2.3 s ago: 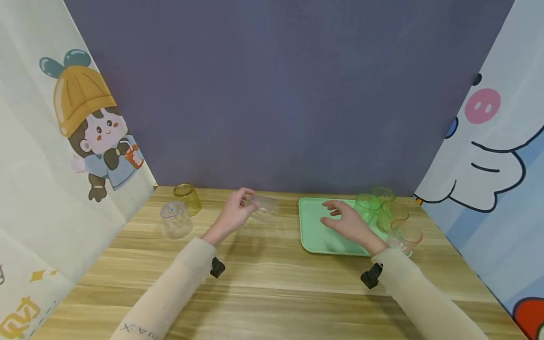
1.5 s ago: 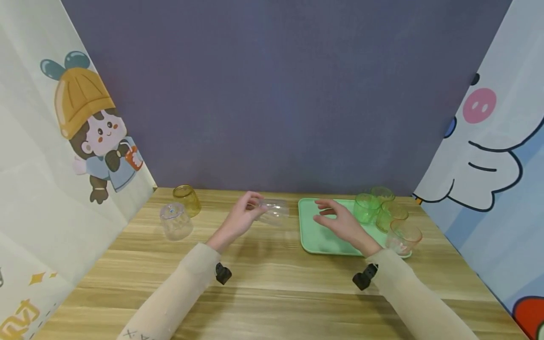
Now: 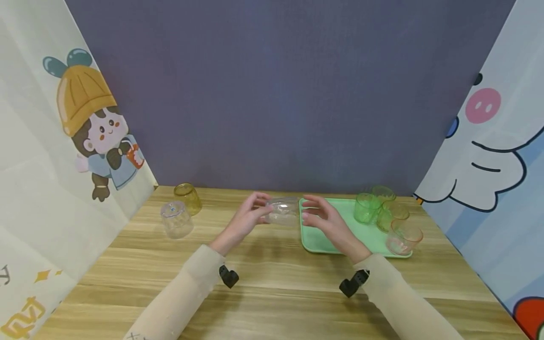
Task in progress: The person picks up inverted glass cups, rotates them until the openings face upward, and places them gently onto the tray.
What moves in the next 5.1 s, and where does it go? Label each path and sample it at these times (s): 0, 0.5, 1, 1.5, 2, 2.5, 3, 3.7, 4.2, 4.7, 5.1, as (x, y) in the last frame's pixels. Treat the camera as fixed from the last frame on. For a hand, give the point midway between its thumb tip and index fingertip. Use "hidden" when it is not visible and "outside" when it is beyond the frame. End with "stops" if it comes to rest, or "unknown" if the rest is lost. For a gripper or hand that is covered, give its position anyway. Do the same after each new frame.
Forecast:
clear glass cup: (283, 212) (286, 213) (287, 214) (289, 219) (291, 225) (296, 229) (310, 229) (327, 225) (339, 222) (352, 224) (358, 226)
left hand: (274, 204) (277, 206) (278, 209) (280, 217) (282, 223) (275, 226) (255, 221) (233, 211) (222, 207) (212, 205) (206, 203)
right hand: (306, 206) (302, 206) (301, 208) (302, 211) (302, 215) (306, 220) (314, 219) (327, 217) (338, 213) (347, 214) (355, 215)

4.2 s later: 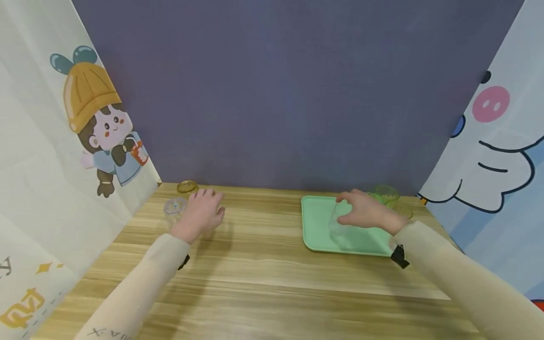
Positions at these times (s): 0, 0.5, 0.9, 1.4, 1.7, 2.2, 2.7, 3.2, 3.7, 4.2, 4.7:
clear glass cup: (341, 221) (353, 223) (360, 225) (367, 204) (370, 204) (373, 205) stops
left hand: (224, 204) (214, 203) (208, 200) (210, 195) (206, 195) (198, 197) stops
right hand: (339, 212) (349, 213) (357, 214) (362, 197) (365, 197) (368, 197) stops

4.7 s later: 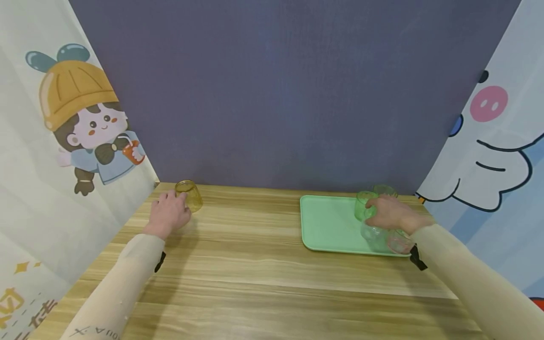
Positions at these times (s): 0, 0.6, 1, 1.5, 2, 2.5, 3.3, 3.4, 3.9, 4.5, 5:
clear faceted glass cup: hidden hidden hidden hidden (181, 222) (184, 222) (191, 222) (193, 222) (202, 219) (214, 217) (222, 215)
left hand: (186, 201) (184, 202) (184, 201) (184, 202) (186, 204) (189, 204) (193, 204) (193, 203) (201, 203) (208, 201) (217, 201)
right hand: (370, 216) (370, 217) (370, 217) (370, 217) (367, 216) (363, 213) (352, 211) (351, 211) (347, 211) (345, 211) (339, 211)

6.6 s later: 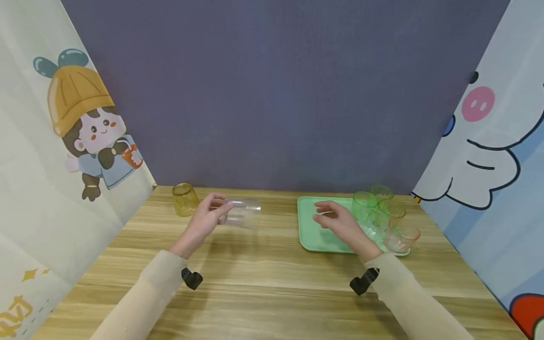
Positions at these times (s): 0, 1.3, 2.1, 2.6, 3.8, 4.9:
clear faceted glass cup: (242, 212) (259, 213) (270, 219) (279, 223) (282, 220) (288, 227)
left hand: (231, 201) (246, 203) (259, 209) (266, 212) (270, 211) (267, 216)
right hand: (317, 211) (310, 208) (305, 211) (302, 213) stops

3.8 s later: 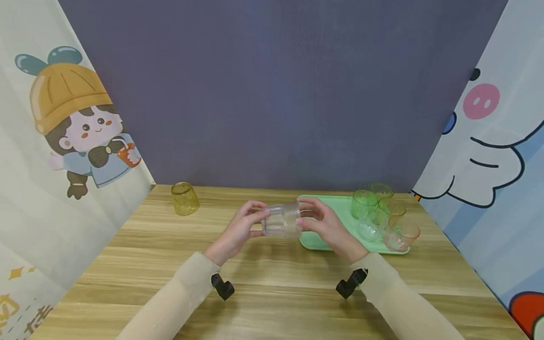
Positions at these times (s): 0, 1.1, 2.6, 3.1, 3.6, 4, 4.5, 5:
clear faceted glass cup: (281, 219) (287, 226) (314, 218) (315, 215) (317, 213) (319, 213) (320, 213) (316, 227)
amber glass cup: (185, 198) (185, 198) (185, 198) (185, 198) hidden hidden hidden (176, 215)
left hand: (270, 210) (266, 215) (224, 195) (215, 191) (202, 187) (195, 186) (194, 187) (187, 192)
right hand: (299, 210) (298, 214) (315, 210) (314, 207) (316, 204) (318, 203) (319, 203) (316, 216)

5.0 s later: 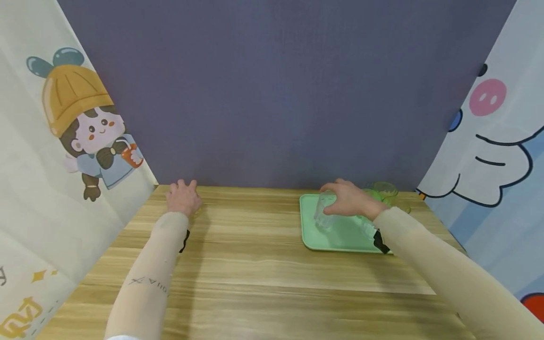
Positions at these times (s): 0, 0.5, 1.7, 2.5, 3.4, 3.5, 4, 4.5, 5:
clear faceted glass cup: (326, 212) (329, 209) (334, 206) (334, 200) (336, 186) (335, 179) (334, 164) stops
amber glass cup: (194, 207) (194, 206) (193, 208) (193, 208) (202, 201) (206, 197) (218, 188) (220, 188) (222, 191)
left hand: (195, 188) (195, 190) (196, 192) (197, 193) (202, 187) (204, 185) (212, 179) (217, 179) (219, 180)
right hand: (325, 202) (327, 199) (328, 196) (329, 191) (329, 177) (328, 170) (327, 155) stops

